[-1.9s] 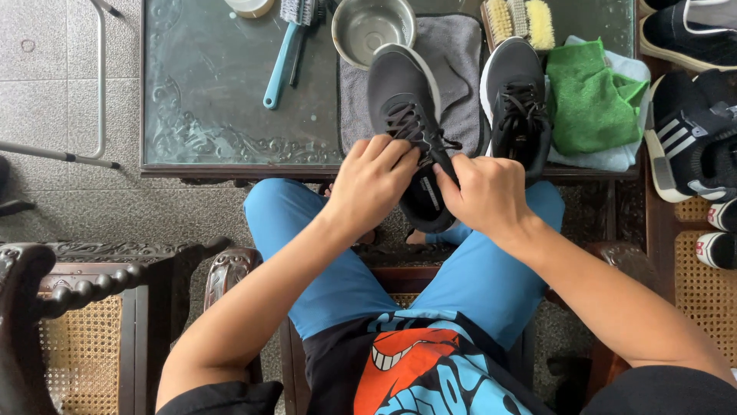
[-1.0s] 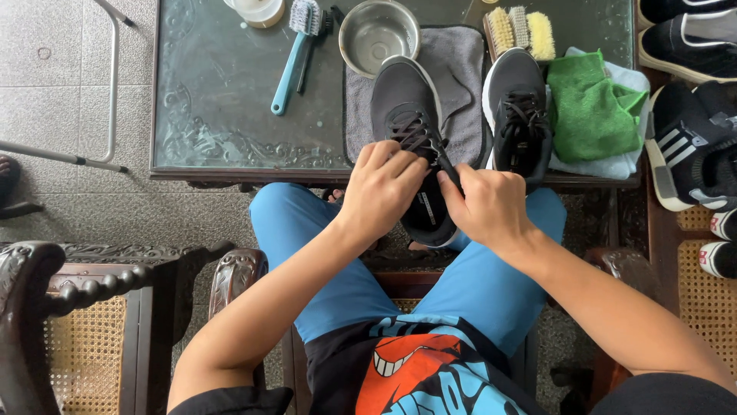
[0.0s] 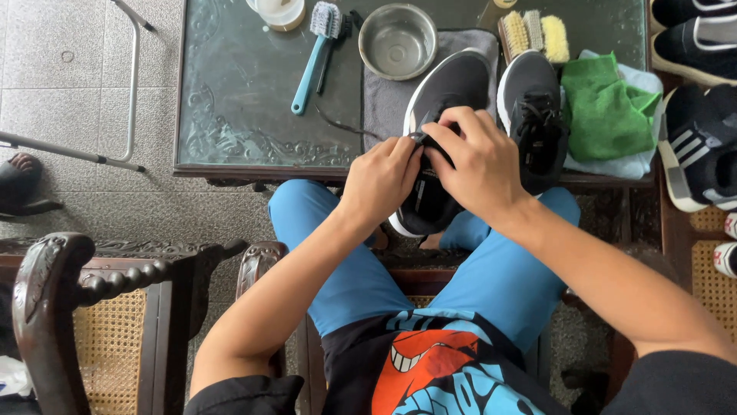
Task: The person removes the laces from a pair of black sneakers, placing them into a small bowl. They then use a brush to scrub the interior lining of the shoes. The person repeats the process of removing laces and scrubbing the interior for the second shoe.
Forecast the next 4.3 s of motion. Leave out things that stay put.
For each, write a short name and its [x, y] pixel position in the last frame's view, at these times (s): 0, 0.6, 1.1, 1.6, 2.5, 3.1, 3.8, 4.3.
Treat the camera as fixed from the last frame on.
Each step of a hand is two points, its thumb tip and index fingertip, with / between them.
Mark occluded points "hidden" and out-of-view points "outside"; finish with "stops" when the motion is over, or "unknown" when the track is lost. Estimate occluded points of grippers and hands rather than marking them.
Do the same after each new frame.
black sneaker with white sole: [440, 141] [388, 106] [378, 105] [394, 128] [438, 125] [428, 153] [431, 158] [437, 153]
black shoelace: [435, 124] [402, 91] [389, 86] [397, 98] [444, 114] [435, 140] [436, 143] [447, 136]
left hand: [418, 152]/[408, 159] [368, 118]/[358, 129] [350, 106]/[339, 126] [382, 131]/[370, 143] [422, 157]/[412, 155] [445, 164]/[442, 160] [441, 170]/[440, 171] [442, 163]/[441, 137]
right hand: [433, 149]/[430, 132] [499, 105]/[472, 91] [526, 70]/[523, 77] [398, 117]/[401, 122] [464, 156]/[478, 171] [458, 174]/[469, 184] [459, 171]/[473, 189] [460, 171]/[477, 182]

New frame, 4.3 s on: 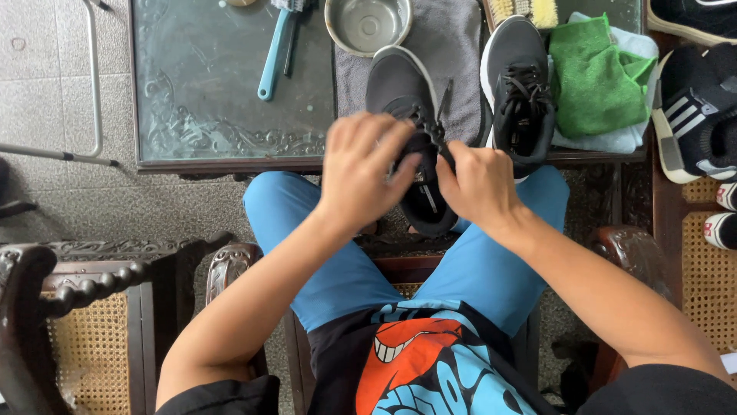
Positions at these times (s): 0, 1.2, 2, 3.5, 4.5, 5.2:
black sneaker with white sole: [413, 138] [402, 146] [403, 149] [398, 153] [446, 96] [418, 120]
black shoelace: [419, 122] [405, 133] [408, 135] [404, 136] [434, 90] [421, 103]
left hand: [416, 153]/[411, 124] [418, 159]/[418, 156] [421, 163]/[418, 161] [419, 164]/[416, 167] [282, 69]/[276, 109] [397, 151]/[379, 145]
right hand: [438, 157]/[457, 168] [435, 165]/[447, 172] [436, 171]/[446, 176] [432, 166]/[436, 160] [490, 110]/[487, 101] [455, 135]/[456, 123]

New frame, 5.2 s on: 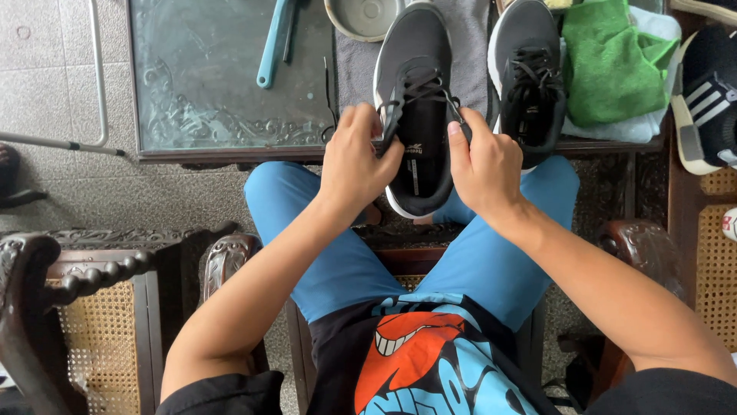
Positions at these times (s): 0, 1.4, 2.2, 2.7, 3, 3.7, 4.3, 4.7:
black sneaker with white sole: [416, 111] [392, 105] [397, 110] [378, 99] [393, 121] [381, 99] [370, 91] [352, 87]
black shoelace: [419, 92] [374, 91] [386, 88] [378, 72] [389, 92] [378, 74] [370, 66] [365, 61]
left hand: [395, 143]/[376, 137] [375, 138]/[360, 131] [371, 129]/[359, 134] [364, 114]/[351, 127] [374, 125]/[359, 138] [355, 111]/[343, 126] [353, 110]/[338, 123] [338, 106]/[330, 123]
right hand: [454, 126]/[457, 114] [378, 107]/[387, 111] [384, 113]/[388, 114] [394, 118]/[405, 104] [392, 116]/[398, 123] [374, 103]/[374, 110] [369, 109]/[367, 112] [369, 123]/[377, 110]

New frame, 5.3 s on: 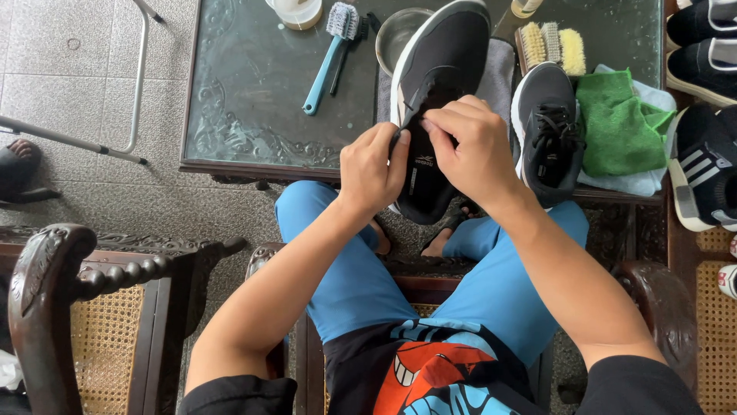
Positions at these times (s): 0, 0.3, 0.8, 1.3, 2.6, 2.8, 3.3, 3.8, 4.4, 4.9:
black sneaker with white sole: [435, 111] [433, 111] [415, 96] [438, 142] [456, 154] [446, 174] [472, 155] [446, 181] [514, 121] [463, 134]
black shoelace: [438, 95] [435, 97] [419, 70] [450, 121] [452, 136] [455, 154] [458, 125] [450, 153] [488, 93] [470, 112]
left hand: [405, 134]/[395, 153] [404, 134]/[395, 154] [382, 123]/[377, 146] [446, 153]/[441, 123] [411, 136]/[395, 158] [450, 172]/[446, 149] [396, 127]/[402, 132] [452, 177]/[451, 165] [390, 127]/[385, 134] [477, 192]/[440, 115]
right hand: [430, 118]/[426, 129] [428, 122]/[422, 135] [479, 141]/[470, 129] [476, 165]/[473, 142] [493, 162]/[493, 151] [474, 182]/[476, 169] [508, 144]/[508, 145] [472, 178]/[474, 175] [562, 114]/[556, 129] [511, 149]/[502, 143]

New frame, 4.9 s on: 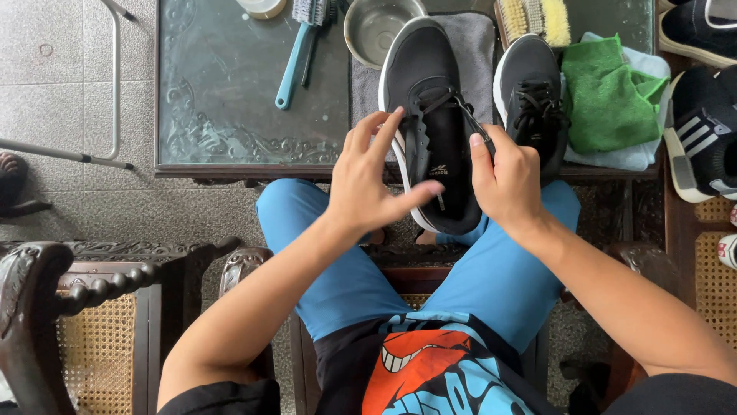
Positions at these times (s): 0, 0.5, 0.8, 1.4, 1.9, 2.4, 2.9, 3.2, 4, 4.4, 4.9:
black sneaker with white sole: [431, 124] [417, 136] [412, 153] [411, 152] [411, 149] [419, 161] [396, 138] [404, 146] [412, 145] [404, 131] [409, 143]
black shoelace: [435, 100] [421, 111] [416, 121] [414, 124] [432, 117] [428, 129] [418, 110] [412, 117] [405, 117] [418, 123] [421, 120]
left hand: [442, 188]/[398, 108] [402, 157]/[390, 163] [400, 165]/[388, 166] [390, 159]/[378, 158] [391, 148]/[379, 148] [399, 155]/[386, 155] [378, 138]/[363, 147] [384, 141]/[371, 145] [393, 145]/[381, 150] [381, 134]/[371, 140] [381, 138]/[369, 147]
right hand: [480, 138]/[472, 132] [443, 154]/[452, 113] [417, 128]/[418, 122] [417, 124]/[421, 126] [438, 128]/[443, 123] [430, 129]/[431, 134] [435, 115]/[440, 96] [414, 123]/[421, 130] [416, 130]/[420, 137] [437, 179]/[439, 174] [408, 161]/[415, 174]

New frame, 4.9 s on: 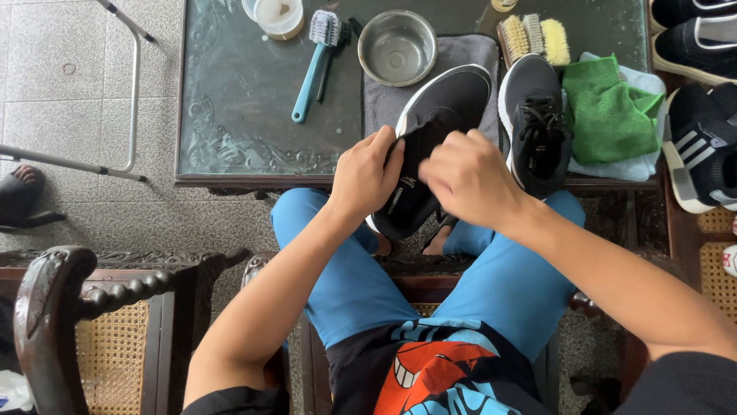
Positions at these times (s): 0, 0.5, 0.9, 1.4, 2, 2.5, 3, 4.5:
black sneaker with white sole: [427, 150] [435, 147] [437, 157] [448, 164] [429, 132] [420, 170] [424, 163] [430, 149]
black shoelace: [438, 129] [433, 129] [444, 137] [463, 143] [434, 104] [424, 148] [417, 137] [424, 129]
left hand: [401, 145]/[389, 154] [415, 156]/[402, 164] [414, 155]/[403, 160] [426, 162]/[413, 167] [404, 150]/[398, 163] [420, 158]/[419, 154] [414, 150]/[397, 149] [413, 147]/[406, 120]
right hand: [426, 167]/[432, 179] [432, 138]/[433, 136] [439, 138]/[439, 149] [465, 147]/[468, 160] [435, 177]/[470, 178] [451, 188]/[469, 194] [455, 175]/[478, 188] [457, 168]/[477, 176]

